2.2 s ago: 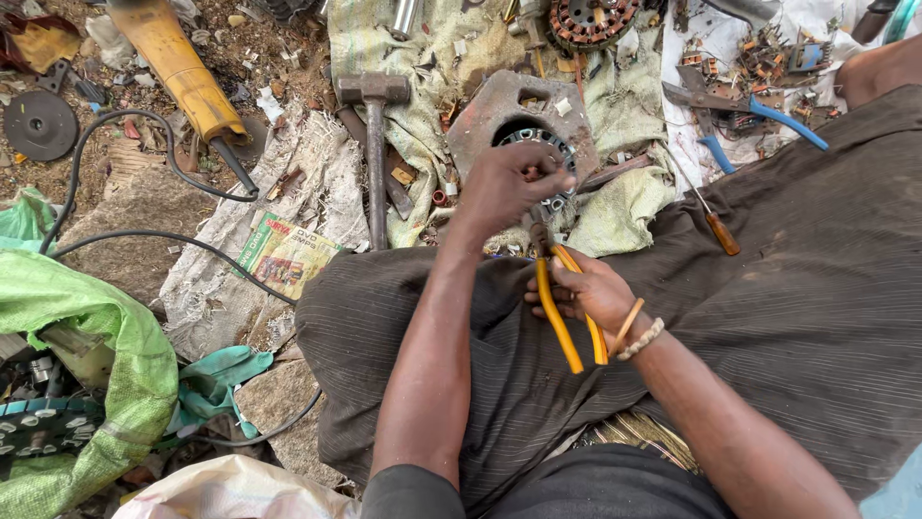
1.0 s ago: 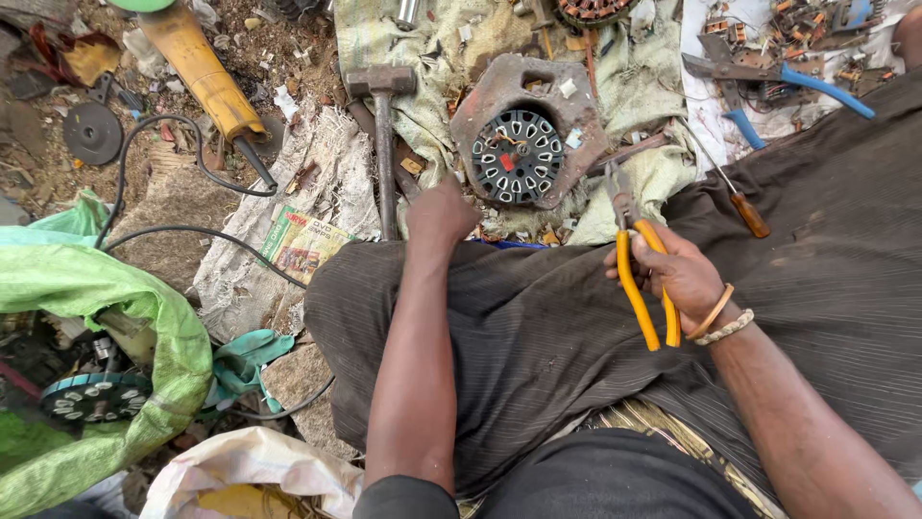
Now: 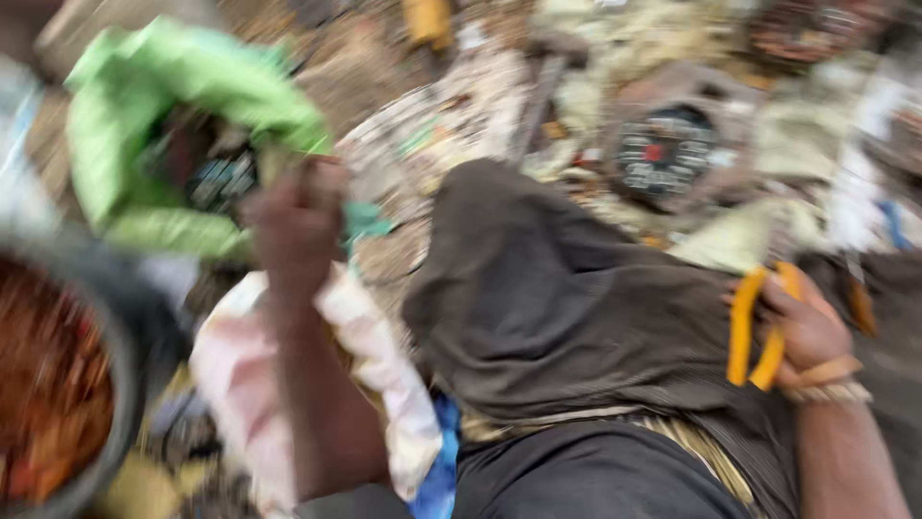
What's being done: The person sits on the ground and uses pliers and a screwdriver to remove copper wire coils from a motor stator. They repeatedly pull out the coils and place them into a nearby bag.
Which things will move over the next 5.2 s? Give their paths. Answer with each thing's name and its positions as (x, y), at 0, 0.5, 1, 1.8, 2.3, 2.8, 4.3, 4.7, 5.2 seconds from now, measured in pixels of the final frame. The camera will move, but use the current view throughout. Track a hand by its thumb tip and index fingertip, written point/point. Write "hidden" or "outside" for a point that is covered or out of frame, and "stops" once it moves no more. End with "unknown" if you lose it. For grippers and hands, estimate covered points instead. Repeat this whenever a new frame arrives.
yellow-handled pliers: (766, 306) (751, 299) (736, 293) (741, 293) (735, 307) (742, 294) (742, 294) (742, 294) (755, 289)
stripped dark stator with white slots: (664, 154) (664, 154) (671, 137) (191, 128) hidden hidden hidden hidden hidden
round stator with copper coils: (810, 26) (810, 26) (810, 26) (810, 26) (810, 26) (822, 8) (693, 119) stops
left hand: (326, 172)/(326, 175) (29, 282)/outside (687, 152)/(690, 102) (132, 157)/(148, 154) (643, 54)/(630, 23) (625, 47)/(620, 35) (652, 112)/(640, 108) (692, 139)/(702, 119) (693, 142)/(690, 143)
right hand: (771, 279)/(758, 270) (747, 265)/(734, 269) (757, 288)/(750, 274) (739, 305)/(761, 282) (734, 312)/(760, 293) (814, 21)/outside (601, 348)/(526, 219) (802, 266)/(815, 262) (722, 315)/(735, 283)

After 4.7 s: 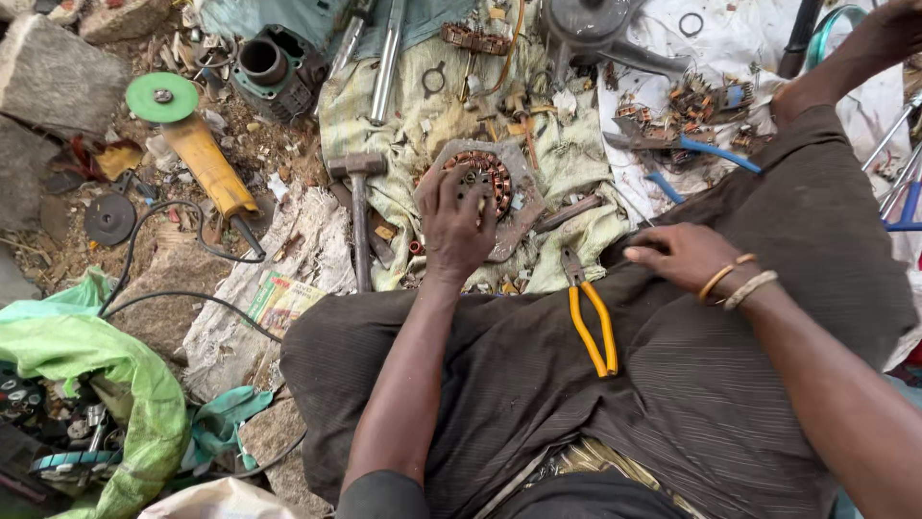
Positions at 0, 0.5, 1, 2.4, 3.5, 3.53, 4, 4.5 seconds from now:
yellow-handled pliers: (588, 310) (596, 297) (615, 263) (530, 227) (503, 288) (503, 287) (514, 311) (537, 306)
round stator with copper coils: (477, 187) (477, 189) (466, 210) (471, 216) (485, 215) (486, 215) (491, 220) (493, 208)
left hand: (489, 198)/(486, 180) (493, 198)/(491, 199) (448, 228)/(445, 223) (487, 192)/(485, 184) (468, 196)/(464, 179) (467, 197)/(464, 180) (482, 193)/(479, 182) (281, 159)/(244, 168)
right hand: (627, 254)/(639, 242) (595, 323)/(596, 286) (612, 270)/(593, 262) (573, 240)/(551, 203) (518, 285)/(491, 301) (516, 286)/(488, 302) (536, 309)/(513, 324) (547, 291)/(525, 307)

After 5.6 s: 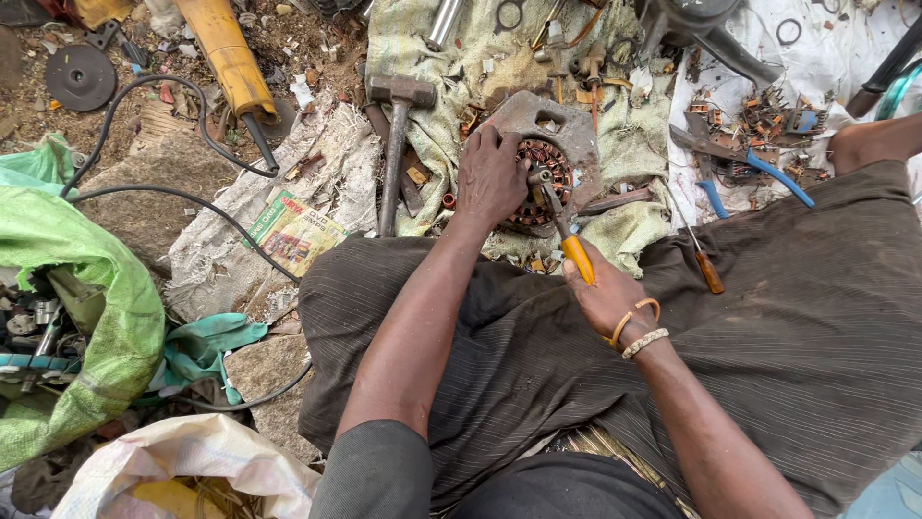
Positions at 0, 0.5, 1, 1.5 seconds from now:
yellow-handled pliers: (571, 245) (572, 242) (548, 282) (639, 338)
left hand: (523, 164)/(516, 138) (522, 156)/(504, 152) (515, 161)/(508, 149) (508, 147)/(499, 135)
right hand: (564, 265)/(576, 237) (565, 257)/(579, 256) (552, 279)/(525, 281) (633, 336)/(603, 330)

